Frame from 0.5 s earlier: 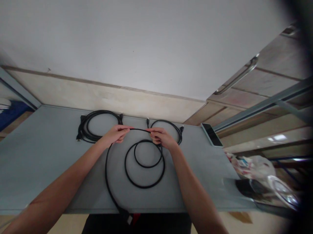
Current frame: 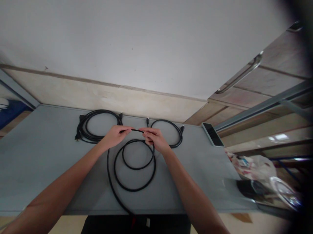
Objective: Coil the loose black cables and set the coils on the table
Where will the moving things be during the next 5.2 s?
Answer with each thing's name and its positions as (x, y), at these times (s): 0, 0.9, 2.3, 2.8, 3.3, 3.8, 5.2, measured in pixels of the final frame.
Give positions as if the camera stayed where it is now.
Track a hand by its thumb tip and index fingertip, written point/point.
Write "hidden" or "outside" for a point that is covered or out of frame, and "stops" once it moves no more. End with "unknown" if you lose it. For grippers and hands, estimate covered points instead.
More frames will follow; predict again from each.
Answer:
black cable: (134, 162) (142, 154) (138, 144) (136, 151) (138, 153) (138, 153) (135, 152)
left hand: (132, 130)/(135, 129) (129, 130)/(128, 132) (113, 118)/(113, 118) (125, 127)/(128, 124) (132, 132)/(136, 129) (129, 130)/(132, 128) (101, 114)/(102, 114)
right hand: (144, 133)/(139, 130) (156, 127)/(154, 122) (163, 135)/(156, 130) (154, 131)/(150, 131) (148, 134)/(146, 135) (159, 141)/(159, 139) (162, 135)/(155, 128)

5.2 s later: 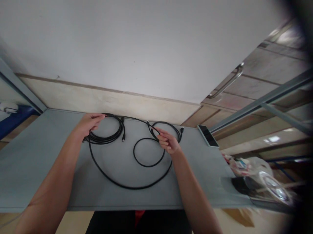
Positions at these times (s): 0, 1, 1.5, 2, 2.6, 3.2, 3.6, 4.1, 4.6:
black cable: (137, 151) (139, 159) (133, 156) (134, 159) (134, 166) (124, 159) (120, 162) stops
left hand: (106, 117)/(106, 117) (125, 127)/(126, 127) (103, 114)/(103, 113) (117, 124)/(119, 121) (135, 138)/(137, 137) (110, 115)/(109, 114) (105, 112)/(103, 113) (106, 111)/(105, 113) (114, 119)/(115, 119)
right hand: (161, 135)/(155, 129) (153, 138)/(148, 135) (166, 130)/(162, 126) (161, 137)/(156, 134) (153, 142)/(147, 141) (160, 138)/(154, 133) (152, 144)/(147, 144) (147, 141)/(149, 143) (168, 120)/(168, 120)

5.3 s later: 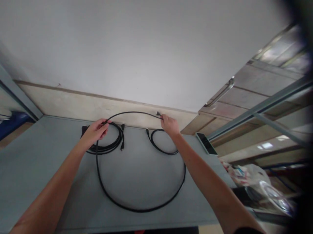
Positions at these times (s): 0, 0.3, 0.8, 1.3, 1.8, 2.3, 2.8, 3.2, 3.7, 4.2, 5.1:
black cable: (139, 161) (138, 167) (135, 176) (139, 173) (149, 157) (152, 156) (155, 152) (151, 156) (148, 162) (144, 171) (144, 158)
left hand: (110, 123)/(112, 121) (113, 127)/(114, 122) (118, 140)/(121, 139) (118, 139)/(120, 141) (123, 130)/(127, 130) (128, 133)/(128, 127) (135, 140)/(138, 139) (130, 136)/(132, 142) (136, 144)/(135, 150) (138, 153)/(136, 159) (133, 141)/(130, 147)
right hand: (163, 117)/(162, 117) (154, 128)/(153, 127) (163, 142)/(160, 143) (175, 135)/(174, 137) (157, 143)/(155, 148) (164, 139)/(161, 143) (152, 150)/(150, 150) (157, 144)/(154, 144) (154, 143)/(151, 146) (146, 153)/(141, 145) (158, 141)/(156, 145)

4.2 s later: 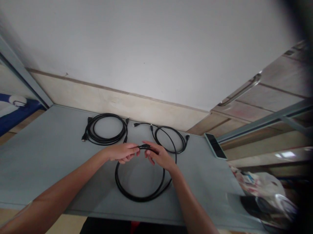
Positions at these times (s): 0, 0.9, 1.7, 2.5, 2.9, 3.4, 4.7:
black cable: (144, 168) (145, 155) (145, 155) (143, 160) (152, 150) (149, 146) (151, 149)
left hand: (140, 148)/(138, 155) (135, 136)/(133, 142) (137, 138)/(135, 144) (137, 138)/(135, 145) (139, 137)/(136, 144) (135, 133)/(136, 137) (135, 144)/(131, 141)
right hand: (148, 150)/(144, 141) (161, 139)/(160, 142) (167, 136)/(165, 141) (157, 140)/(153, 146) (179, 134)/(174, 140) (170, 134)/(165, 137) (164, 137)/(168, 145)

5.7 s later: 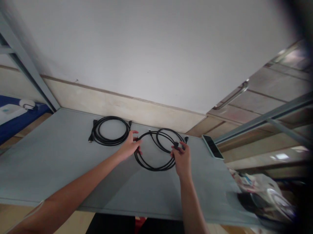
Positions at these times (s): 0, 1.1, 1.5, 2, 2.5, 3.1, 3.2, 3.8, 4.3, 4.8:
black cable: (156, 151) (112, 127) (114, 130) stops
black cable: (171, 142) (171, 142) (171, 142) (164, 140) (161, 138) (158, 136) (158, 136) (160, 136) (158, 139) (153, 138)
left hand: (142, 140)/(139, 134) (97, 122)/(101, 117) (98, 120)/(97, 113) (146, 144)/(151, 138) (142, 142)/(136, 145) (111, 121)/(106, 129) (114, 122)/(109, 130) (135, 130)/(134, 134) (127, 125)/(126, 130) (129, 125)/(131, 124)

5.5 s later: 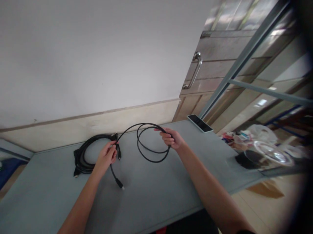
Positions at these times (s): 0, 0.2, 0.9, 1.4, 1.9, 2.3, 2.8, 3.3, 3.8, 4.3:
black cable: (149, 143) (148, 147) (142, 158) (144, 156) (142, 171) (144, 166) (151, 153) (146, 164) (140, 176) (142, 164)
left hand: (117, 145)/(118, 142) (118, 146)/(119, 142) (121, 149)/(120, 142) (124, 151)/(126, 146) (129, 154)/(132, 150) (122, 147)/(124, 145) (109, 144)/(111, 141) (117, 146)/(119, 141) (127, 150)/(129, 145) (107, 144)/(109, 141)
right hand: (162, 131)/(156, 131) (160, 134)/(156, 134) (151, 138)/(147, 136) (153, 137)/(149, 136) (144, 146)/(141, 147) (149, 141)/(145, 140) (161, 129)/(158, 128) (151, 137)/(148, 135) (141, 144)/(135, 141) (152, 135)/(148, 133)

